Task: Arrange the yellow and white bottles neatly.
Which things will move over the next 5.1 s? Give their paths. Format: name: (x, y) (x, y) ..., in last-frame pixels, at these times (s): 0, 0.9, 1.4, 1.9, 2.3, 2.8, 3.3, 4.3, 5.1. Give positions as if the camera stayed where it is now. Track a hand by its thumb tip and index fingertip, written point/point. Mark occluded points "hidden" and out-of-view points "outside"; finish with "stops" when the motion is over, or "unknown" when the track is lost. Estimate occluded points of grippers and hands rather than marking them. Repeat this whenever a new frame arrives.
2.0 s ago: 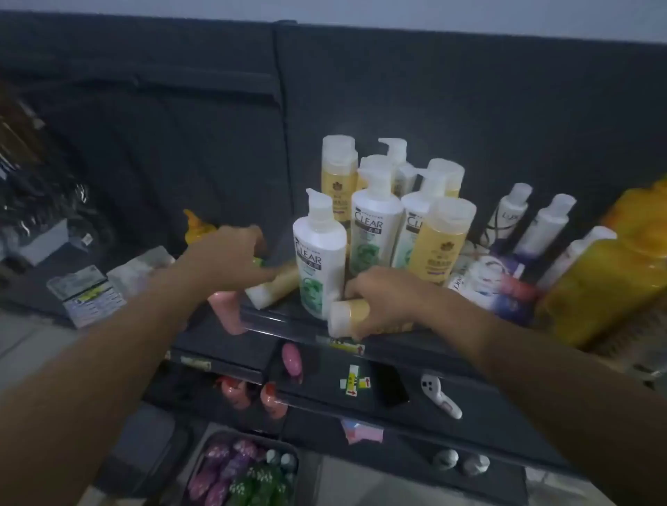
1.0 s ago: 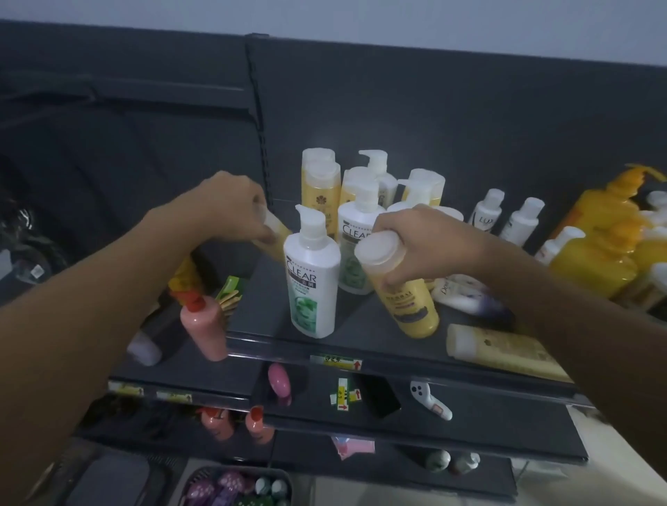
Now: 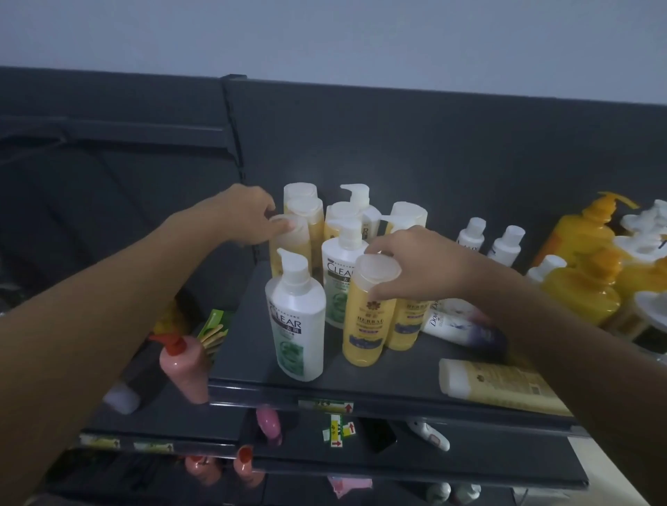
yellow conditioner bottle with white cap: (368, 311) (315, 277) (296, 311) stops
yellow conditioner bottle with white cap: (407, 318) (407, 318) (407, 318) (430, 298) (436, 294) (414, 287) (388, 287) (355, 286) (355, 286)
white Clear shampoo pump bottle: (297, 323) (286, 336) (361, 330) (364, 325) (364, 325) (364, 325) (364, 325) hidden (439, 342)
white Clear shampoo pump bottle: (343, 271) (343, 271) (345, 265) (346, 260) (347, 256) (339, 249) hidden hidden (425, 253)
left hand: (299, 217)/(272, 223) (306, 289)/(302, 263) (392, 285)/(370, 265) (412, 257)/(375, 264) (360, 241)/(365, 223) (351, 203)/(359, 196) unknown
right hand: (365, 293)/(367, 265) (291, 275)/(302, 278) (406, 244)/(404, 218) (424, 272)/(416, 240) (422, 271)/(418, 250) (392, 270)/(422, 264) unknown

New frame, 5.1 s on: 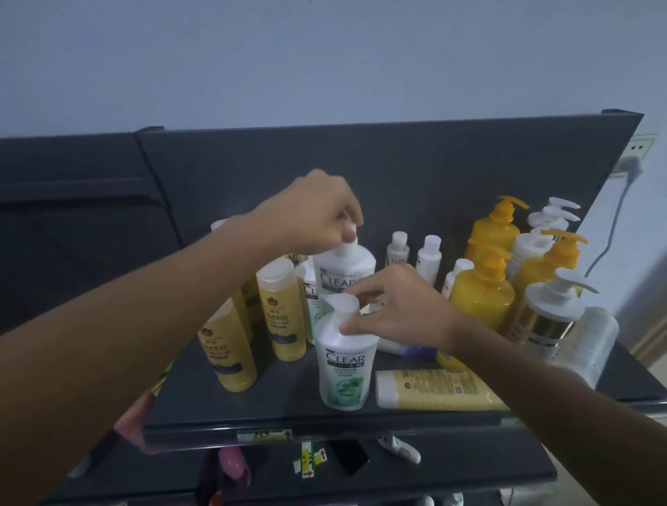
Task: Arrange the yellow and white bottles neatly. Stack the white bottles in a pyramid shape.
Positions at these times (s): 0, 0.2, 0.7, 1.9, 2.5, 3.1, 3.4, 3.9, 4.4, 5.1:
yellow conditioner bottle with white cap: (227, 346) (227, 346) (227, 346) (227, 346) (223, 339) (206, 353) (204, 353) (202, 346) stops
yellow conditioner bottle with white cap: (440, 389) (440, 389) (440, 389) (448, 330) (358, 180) (259, 338) (260, 341) (264, 332) stops
white Clear shampoo pump bottle: (344, 271) (339, 284) (342, 294) (343, 315) stops
white Clear shampoo pump bottle: (284, 234) (284, 234) (284, 234) (284, 234) (284, 234) (284, 234) (284, 234) (284, 234) (294, 241) (273, 183)
left hand: (353, 228)/(360, 219) (352, 261)/(357, 248) (350, 269)/(354, 256) (248, 270)/(254, 261) (216, 319)/(224, 285) (199, 331)/(211, 293) (199, 330)/(209, 293) (241, 220)/(240, 216) (282, 225)/(292, 213) (266, 135)/(277, 129)
right hand: (341, 325)/(340, 313) (342, 322)/(341, 309) (369, 330)/(375, 318) (454, 318)/(453, 304) (344, 122)/(348, 81) (249, 334)/(243, 294) (251, 335)/(246, 297) (258, 282)/(262, 262) (317, 245)/(329, 236) (314, 237)/(311, 224)

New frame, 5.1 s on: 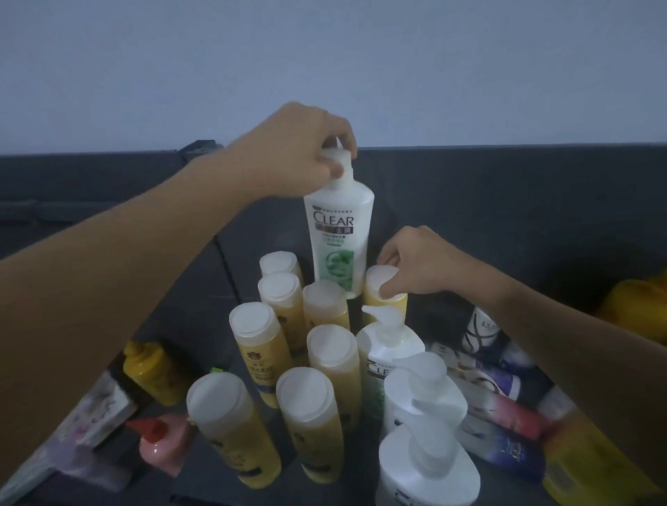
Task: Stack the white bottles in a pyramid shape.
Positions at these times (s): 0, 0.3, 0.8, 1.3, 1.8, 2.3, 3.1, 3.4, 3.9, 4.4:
yellow conditioner bottle with white cap: (236, 430) (236, 430) (236, 430) (236, 430) (236, 430) (236, 430) (216, 451) (206, 464) (198, 491) (198, 491)
yellow conditioner bottle with white cap: (338, 367) (338, 367) (338, 367) (338, 367) (338, 367) (338, 367) (338, 367) (338, 367) (325, 374) (309, 346)
yellow conditioner bottle with white cap: (313, 424) (313, 424) (313, 424) (313, 424) (313, 424) (313, 424) (282, 452) (277, 458) (281, 464) (289, 402)
yellow conditioner bottle with white cap: (385, 295) (361, 295) (351, 282) stops
white Clear shampoo pump bottle: (427, 469) (427, 469) (427, 469) (427, 469) (427, 469) (427, 469) (427, 469) (427, 469) (427, 469) (421, 486)
white Clear shampoo pump bottle: (422, 399) (422, 399) (422, 399) (422, 399) (422, 399) (422, 399) (422, 399) (422, 399) (422, 399) (440, 383)
white Clear shampoo pump bottle: (339, 230) (312, 171) (379, 180) (407, 288) (401, 302) (399, 309) stops
left hand: (335, 164)/(351, 155) (304, 58)/(326, 50) (385, 61)/(400, 50) (416, 244)/(432, 232) (404, 282)/(418, 268) (344, 291)/(347, 286) (217, 424)/(240, 373) (228, 437)/(246, 358) (313, 409)/(317, 357) (479, 474)/(459, 400)
right hand: (384, 294)/(380, 270) (353, 289)/(353, 254) (450, 253)/(453, 234) (483, 272)/(483, 261) (451, 296)/(454, 287) (440, 334)/(442, 332) (258, 427)/(279, 391) (330, 341)/(316, 305) (322, 360)/(301, 330) (442, 378)/(420, 371)

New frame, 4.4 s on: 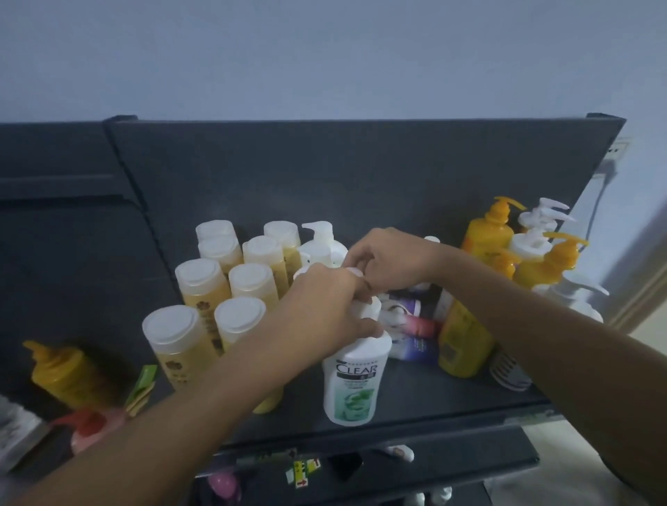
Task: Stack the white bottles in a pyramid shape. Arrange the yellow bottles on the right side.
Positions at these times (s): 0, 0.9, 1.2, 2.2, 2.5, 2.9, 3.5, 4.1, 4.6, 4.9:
white Clear shampoo pump bottle: (355, 370) (310, 382) (321, 370) stops
white Clear shampoo pump bottle: (363, 303) (328, 323) stops
white and gold pump bottle: (552, 318) (552, 318) (552, 318) (594, 329) (597, 324) (640, 329) outside (666, 296) outside outside
white and gold pump bottle: hidden (579, 349) (579, 349) (555, 354) (553, 350) (607, 305) (597, 238) (605, 254) stops
white and gold pump bottle: (530, 242) (530, 242) (530, 242) (530, 242) (530, 242) (530, 242) (530, 242) (530, 242) (538, 245) (543, 247)
large yellow pump bottle: (545, 269) (545, 269) (545, 269) (545, 269) (545, 269) (545, 269) (545, 269) (545, 269) (545, 269) (539, 299)
left hand: (387, 324)/(372, 289) (370, 298)/(347, 277) (538, 257)/(507, 226) (589, 293)/(582, 277) (586, 289)/(579, 277) (625, 281)/(612, 270) outside/(654, 266) (646, 253)/(637, 248) (612, 242)/(615, 233) (563, 246)/(559, 239)
right hand: (361, 282)/(345, 283) (444, 240)/(439, 224) (582, 260)/(571, 246) (568, 299)/(587, 314) (567, 303)/(577, 307) (598, 242)/(594, 242) (580, 231)/(585, 224) (581, 197)/(572, 189) (560, 225)/(559, 228) (548, 222)/(559, 226)

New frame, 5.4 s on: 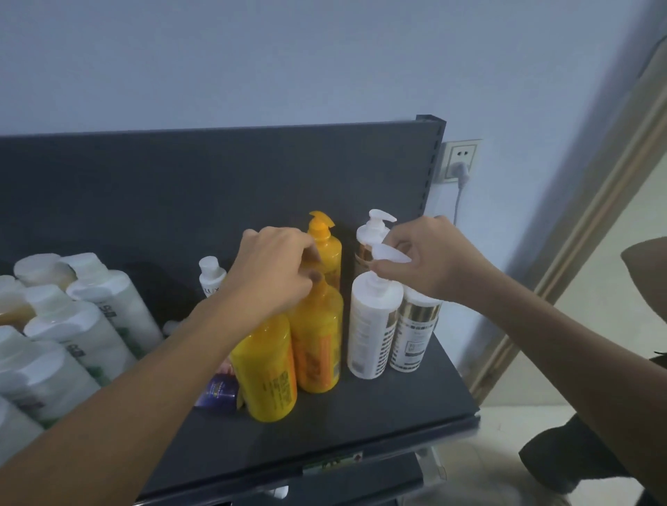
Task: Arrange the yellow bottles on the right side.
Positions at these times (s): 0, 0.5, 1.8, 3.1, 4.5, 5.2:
white and gold pump bottle: (373, 321) (429, 364) (390, 376) stops
large yellow pump bottle: (264, 363) (264, 363) (247, 381) (308, 364) stops
large yellow pump bottle: (316, 332) (326, 312) (228, 306) stops
small white and blue Dove bottle: (217, 392) (217, 392) (217, 392) (208, 401) (140, 418) (139, 410)
small white and pink Dove bottle: (196, 354) (196, 354) (196, 354) (201, 363) (274, 384) (285, 377)
left hand: (316, 265)/(318, 255) (329, 248)/(330, 241) (183, 341)/(180, 332) (150, 412)/(158, 377) (115, 422)/(142, 380) (165, 322)/(164, 309)
right hand: (374, 261)/(394, 267) (432, 298)/(449, 307) (230, 323)/(243, 280) (169, 352)/(171, 339) (260, 384)/(252, 354) (226, 285)/(232, 273)

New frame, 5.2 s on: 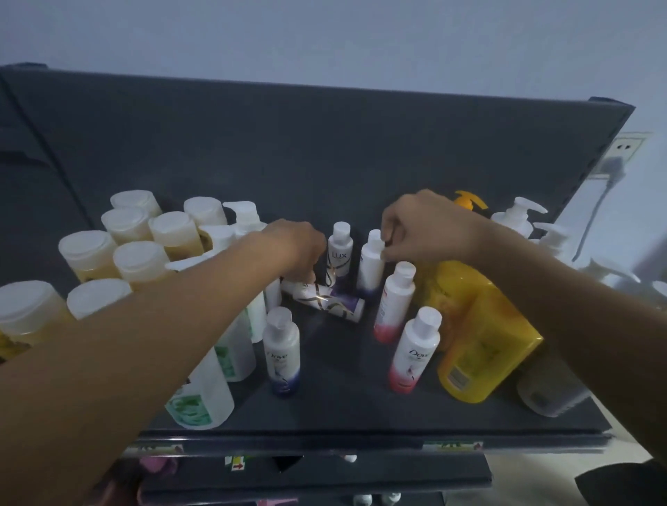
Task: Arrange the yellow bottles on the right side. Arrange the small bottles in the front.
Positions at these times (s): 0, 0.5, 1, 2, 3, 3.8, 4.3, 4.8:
small white and purple Lux bottle: (325, 300) (331, 298) (340, 297) (346, 362) (356, 350) stops
small white and blue Dove bottle: (370, 264) (371, 262) (371, 263) (361, 273) (289, 301) (286, 301) (303, 301) (303, 301)
small white and purple Lux bottle: (339, 255) (339, 255) (339, 255) (339, 255) hidden (340, 265) (352, 291) (352, 293)
left hand: (313, 278)/(307, 265) (297, 285)/(302, 283) (302, 290)/(304, 276) (356, 332)/(365, 311) (268, 267)/(262, 256) (300, 270)/(290, 259) (305, 270)/(314, 263) (302, 272)/(301, 263)
right hand: (384, 251)/(388, 241) (377, 239)/(378, 230) (377, 240)/(375, 232) (378, 253)/(348, 254) (272, 286)/(300, 271) (335, 241)/(339, 232) (349, 266)/(346, 251) (346, 269)/(342, 252)

